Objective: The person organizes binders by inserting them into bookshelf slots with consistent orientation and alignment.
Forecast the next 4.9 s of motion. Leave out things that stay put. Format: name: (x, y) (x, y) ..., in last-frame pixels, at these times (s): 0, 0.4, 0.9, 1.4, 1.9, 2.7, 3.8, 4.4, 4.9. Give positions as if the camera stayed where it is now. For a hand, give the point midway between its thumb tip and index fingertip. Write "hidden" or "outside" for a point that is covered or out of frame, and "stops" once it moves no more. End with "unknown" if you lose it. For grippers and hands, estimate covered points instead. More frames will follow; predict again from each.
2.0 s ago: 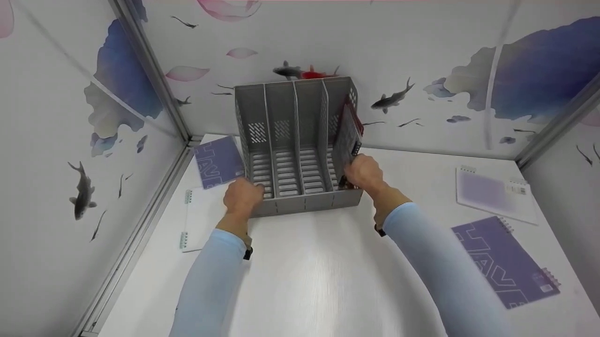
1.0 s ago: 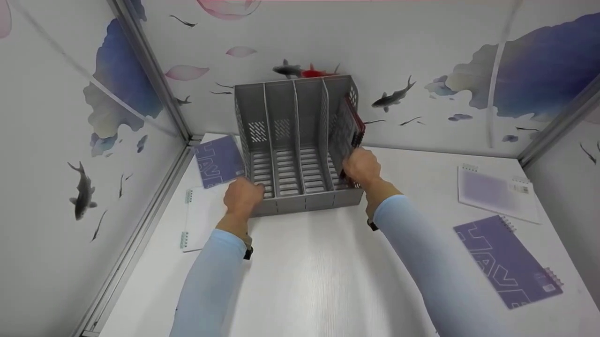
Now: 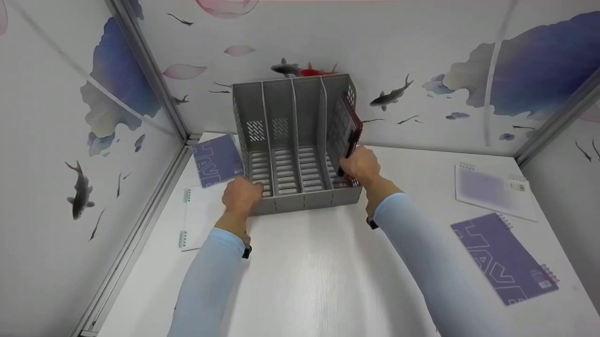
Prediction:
right hand: (351, 164) (353, 168) (364, 169) (379, 176) (393, 183) (412, 192) (451, 205) (475, 210) (493, 220)

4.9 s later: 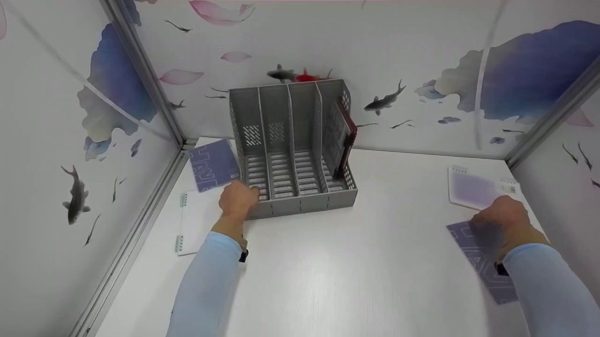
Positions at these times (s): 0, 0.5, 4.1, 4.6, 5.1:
purple lettered spiral notebook: (483, 256) (493, 257) hidden (494, 222) (488, 209)
right hand: (486, 221) (490, 233) unknown

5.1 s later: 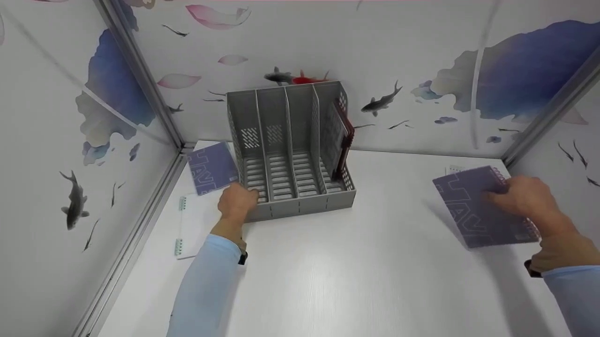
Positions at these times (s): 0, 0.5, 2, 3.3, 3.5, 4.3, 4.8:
purple lettered spiral notebook: (482, 207) (473, 198) (426, 177) (382, 164) (372, 161) (339, 155) (327, 150)
right hand: (498, 198) (491, 198) (444, 186) (399, 173) (392, 175) (358, 168) (341, 165)

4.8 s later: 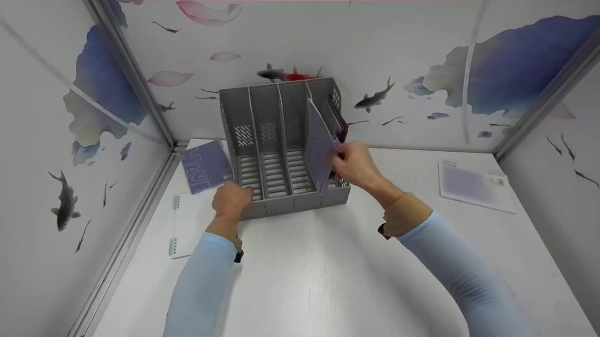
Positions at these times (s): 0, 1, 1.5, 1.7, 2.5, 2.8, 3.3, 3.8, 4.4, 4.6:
purple lettered spiral notebook: (321, 147) (311, 148) stops
right hand: (335, 161) (327, 162) (320, 171) (318, 169) (317, 166) (319, 168) (319, 164) (319, 160) (319, 168) (322, 173)

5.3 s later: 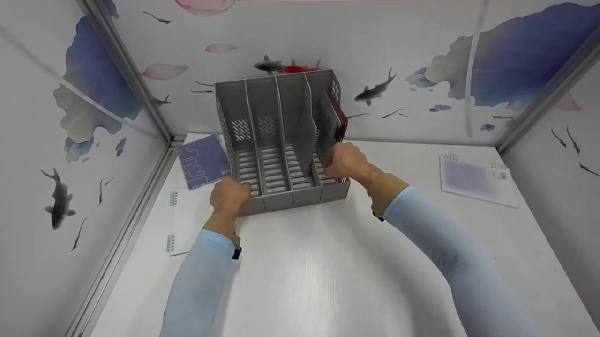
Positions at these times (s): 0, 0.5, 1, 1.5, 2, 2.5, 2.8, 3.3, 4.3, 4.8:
white and lilac spiral notebook: (477, 181) (477, 181) (477, 181) (477, 181) (477, 181) (479, 180) (478, 181) (473, 184) (465, 196) (461, 199)
right hand: (335, 172) (358, 166) (385, 166) (414, 176) (441, 181) (442, 192) (443, 191) (438, 193) (423, 193) (417, 193)

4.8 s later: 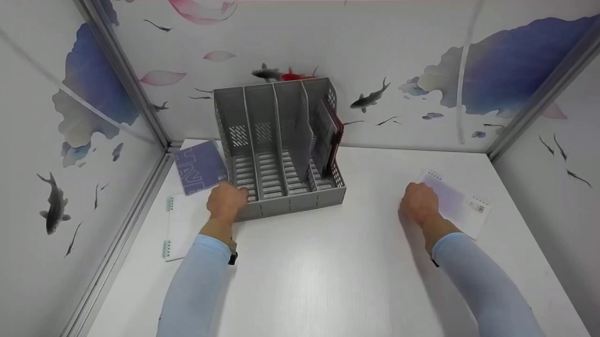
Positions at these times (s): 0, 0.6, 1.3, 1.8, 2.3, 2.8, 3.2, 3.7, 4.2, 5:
white and lilac spiral notebook: (454, 204) (457, 205) (439, 206) (436, 207) (430, 207) (429, 206) (427, 209) (429, 210) (432, 213) (434, 215)
right hand: (411, 199) (409, 196) (448, 196) (446, 202) (441, 202) (444, 201) (441, 202) (445, 201) (451, 204) (453, 202)

